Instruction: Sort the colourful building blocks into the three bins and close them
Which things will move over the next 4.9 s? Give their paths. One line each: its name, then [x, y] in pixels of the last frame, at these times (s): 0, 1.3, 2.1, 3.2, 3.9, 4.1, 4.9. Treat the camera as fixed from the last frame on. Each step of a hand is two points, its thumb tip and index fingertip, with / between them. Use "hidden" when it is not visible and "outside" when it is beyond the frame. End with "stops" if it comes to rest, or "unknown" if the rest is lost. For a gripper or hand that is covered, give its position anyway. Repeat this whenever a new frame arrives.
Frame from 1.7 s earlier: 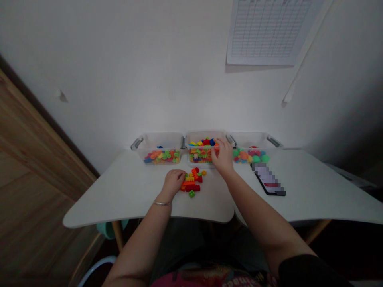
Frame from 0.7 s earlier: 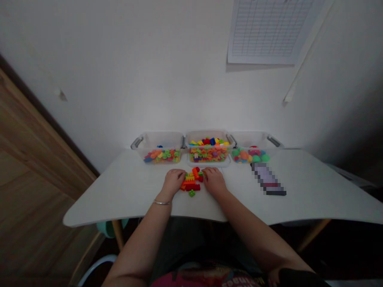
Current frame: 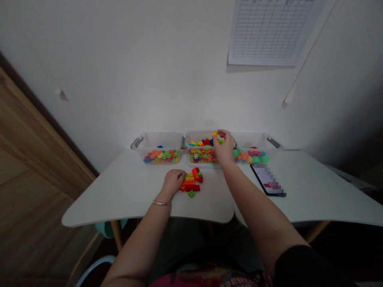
small green block: [200, 175] [201, 173] [216, 164] hidden hidden hidden hidden
small red block: [197, 171] [197, 171] [197, 171] [197, 171] [199, 170] [199, 170] [209, 174]
right hand: [216, 137]/[218, 132] [206, 179]/[198, 174] [216, 166]/[216, 162] [209, 166]/[202, 163] [205, 175]/[198, 171] [204, 176]/[197, 172] [209, 176]/[208, 175]

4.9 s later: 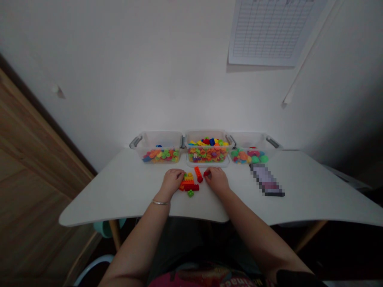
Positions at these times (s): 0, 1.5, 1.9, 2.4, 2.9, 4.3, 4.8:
long orange block: [197, 171] [197, 170] [201, 170] [206, 172] [216, 152] [218, 138] [218, 138]
right hand: [207, 176]/[206, 175] [206, 175]/[194, 172] [205, 176]/[198, 174] [209, 176]/[211, 173] [219, 157]/[219, 153] [199, 181]/[196, 177] [202, 179]/[201, 177]

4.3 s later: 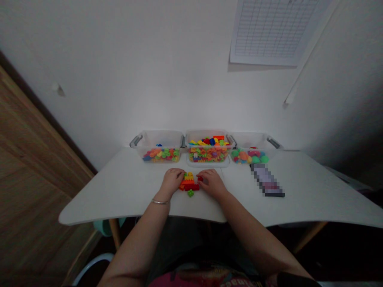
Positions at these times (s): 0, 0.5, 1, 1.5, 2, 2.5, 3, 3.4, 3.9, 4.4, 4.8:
small red block: [200, 179] [204, 177] [211, 155] [208, 137] hidden hidden hidden hidden hidden hidden hidden
small green block: [186, 175] [186, 175] [186, 175] [186, 175] [186, 175] [186, 175] [187, 173] [187, 165] [191, 136] hidden hidden
left hand: [183, 173]/[186, 174] [183, 173]/[186, 174] [182, 173]/[185, 174] [182, 173]/[185, 174] [182, 174]/[186, 173] [184, 175]/[187, 173] [188, 175]/[189, 171] [188, 167]/[188, 162] [193, 138]/[191, 134] [184, 139]/[183, 133] [186, 179]/[187, 174]
right hand: [199, 181]/[197, 177] [203, 178]/[202, 177] [213, 157]/[213, 158] [208, 137]/[209, 134] [203, 166]/[199, 164] [207, 176]/[204, 171] [209, 174]/[205, 171] [208, 175]/[205, 172] stops

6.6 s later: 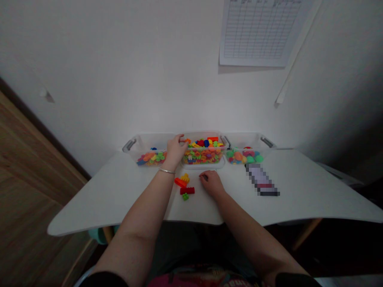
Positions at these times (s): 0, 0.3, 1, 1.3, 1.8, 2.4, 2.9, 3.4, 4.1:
long orange block: [181, 183] [181, 183] [181, 183] [180, 183] [178, 183] [183, 137] [189, 140] [188, 144] [188, 144]
left hand: [187, 142]/[185, 136] [187, 145]/[186, 138] [174, 181]/[177, 177] [173, 181]/[178, 178] [173, 184]/[176, 183] [180, 141]/[178, 139] [189, 141]/[184, 139] [178, 147]/[178, 144] [180, 182]/[182, 178]

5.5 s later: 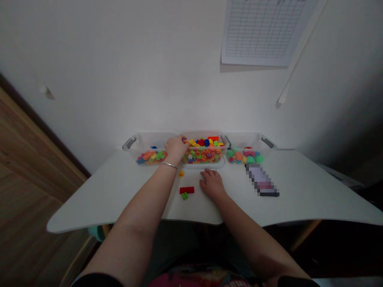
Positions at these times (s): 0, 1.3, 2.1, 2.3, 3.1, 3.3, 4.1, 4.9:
small yellow block: [181, 173] [184, 177] [189, 143] [190, 144] hidden hidden hidden hidden
long red block: [187, 190] [187, 190] [187, 190] [187, 190] [187, 190] [187, 190] [189, 171] [188, 135]
left hand: [188, 143]/[185, 140] [185, 178]/[185, 175] [189, 145]/[187, 141] [191, 146]/[187, 142] [185, 184]/[188, 181] [179, 186]/[184, 183] [183, 174]/[186, 170] [187, 138]/[185, 135]

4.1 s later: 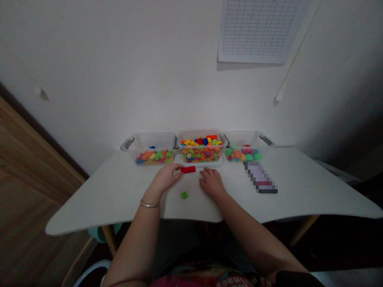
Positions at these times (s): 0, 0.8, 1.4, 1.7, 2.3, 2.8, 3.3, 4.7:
long red block: [188, 170] [186, 134] [188, 140] stops
small green block: [184, 195] [184, 195] [184, 195] [184, 195] [188, 183] [195, 182] [208, 163] hidden
left hand: [182, 174]/[185, 169] [186, 137]/[183, 135] [181, 144]/[181, 142] [187, 189]/[189, 184] [189, 185]/[189, 178] [192, 184]/[193, 177] [177, 178]/[176, 171] [176, 177]/[175, 171]
right hand: [201, 179]/[201, 172] [201, 179]/[201, 172] [201, 179]/[201, 172] [201, 179]/[200, 172] [198, 182]/[194, 172] [192, 186]/[192, 183] [205, 164]/[211, 162] [218, 152]/[218, 145]

